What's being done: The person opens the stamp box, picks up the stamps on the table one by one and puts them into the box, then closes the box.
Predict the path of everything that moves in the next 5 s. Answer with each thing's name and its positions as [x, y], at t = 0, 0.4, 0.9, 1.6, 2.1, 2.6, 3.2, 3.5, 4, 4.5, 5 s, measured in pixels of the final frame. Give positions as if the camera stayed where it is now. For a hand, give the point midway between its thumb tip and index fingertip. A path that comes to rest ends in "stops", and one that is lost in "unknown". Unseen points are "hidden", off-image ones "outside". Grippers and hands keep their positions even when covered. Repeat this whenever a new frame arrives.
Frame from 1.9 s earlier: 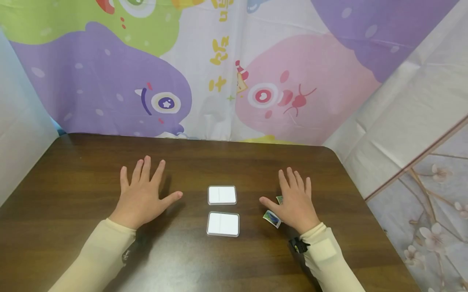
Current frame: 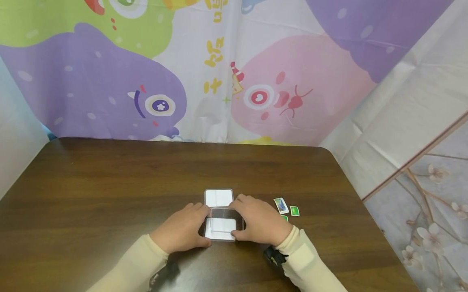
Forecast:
clear plastic box lid: [227, 220] [240, 201] [242, 198] [246, 192] [259, 175] [259, 179] stops
right hand: [229, 217] [240, 199] [242, 198] [246, 192] [259, 176] [258, 179] [234, 219] [232, 226] stops

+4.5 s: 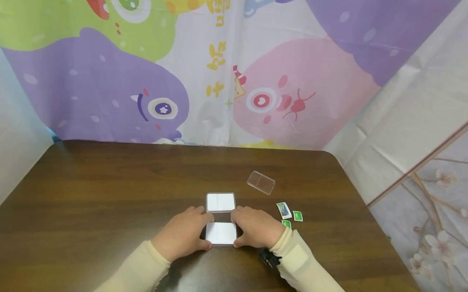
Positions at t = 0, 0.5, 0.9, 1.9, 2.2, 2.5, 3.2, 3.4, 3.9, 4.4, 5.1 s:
clear plastic box lid: [221, 202] [221, 202] [221, 202] [221, 202] [221, 202] [221, 202] [221, 202] [220, 203] [222, 209] [222, 218] [222, 219]
white stamp box base: [221, 234] [220, 234] [220, 234] [214, 233] [197, 228] [184, 213] [182, 206] stops
white stamp box base: [221, 203] [221, 203] [221, 203] [221, 203] [221, 203] [221, 203] [221, 203] [220, 204] [222, 209] [222, 219] [222, 220]
left hand: [211, 231] [210, 231] [211, 231] [214, 229] [197, 224] [185, 211] [193, 201] [195, 203] [202, 204] [207, 211] [208, 219]
right hand: [233, 232] [233, 232] [233, 232] [233, 214] [233, 213] [233, 213] [233, 212] [232, 213] [234, 220] [238, 226] [236, 229]

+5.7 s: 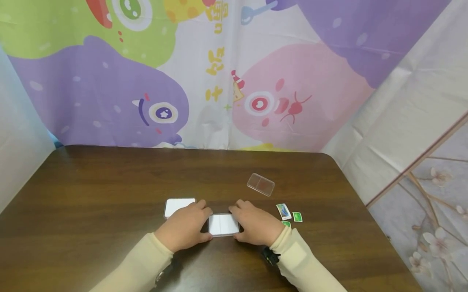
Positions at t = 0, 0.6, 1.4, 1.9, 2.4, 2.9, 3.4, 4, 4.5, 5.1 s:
right hand: [230, 219] [229, 223] [229, 222] [229, 222] [228, 225] [228, 226] [222, 228] [224, 229] [228, 226] [231, 224]

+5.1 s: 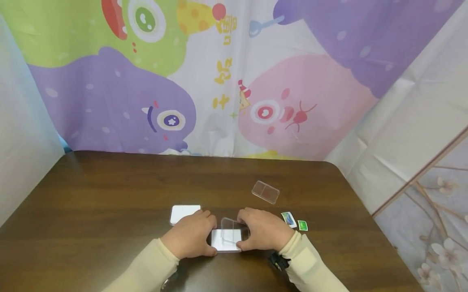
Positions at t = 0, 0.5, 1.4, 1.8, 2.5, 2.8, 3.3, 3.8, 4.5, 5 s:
clear plastic box lid: [236, 231] [239, 217] [240, 213] [239, 213] [237, 204] [236, 192] [228, 187] stops
right hand: [236, 231] [238, 218] [239, 213] [238, 213] [236, 203] [236, 193] [228, 187] [228, 186] [238, 201] [237, 234]

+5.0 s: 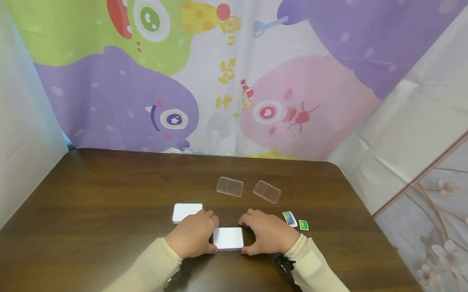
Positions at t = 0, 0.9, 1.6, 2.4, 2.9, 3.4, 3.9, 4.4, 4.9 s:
white stamp box base: [187, 213] [187, 213] [188, 213] [204, 210] [225, 207] stops
left hand: [215, 234] [214, 235] [177, 209] [192, 207] [214, 205] [214, 231] [214, 236] stops
right hand: [239, 233] [239, 233] [238, 236] [237, 237] [237, 237] [237, 237] [237, 236] [238, 236] [247, 226]

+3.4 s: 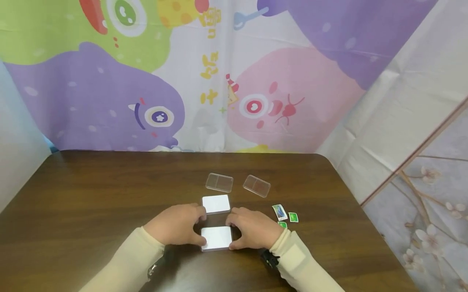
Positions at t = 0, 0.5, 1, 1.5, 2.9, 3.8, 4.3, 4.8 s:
blue and green picture stamp: hidden hidden hidden hidden [266, 224] [257, 213] [252, 213] [247, 216]
right hand: [227, 233] [227, 232] [227, 232] [237, 222] [261, 221] [251, 209] [249, 210] [243, 211]

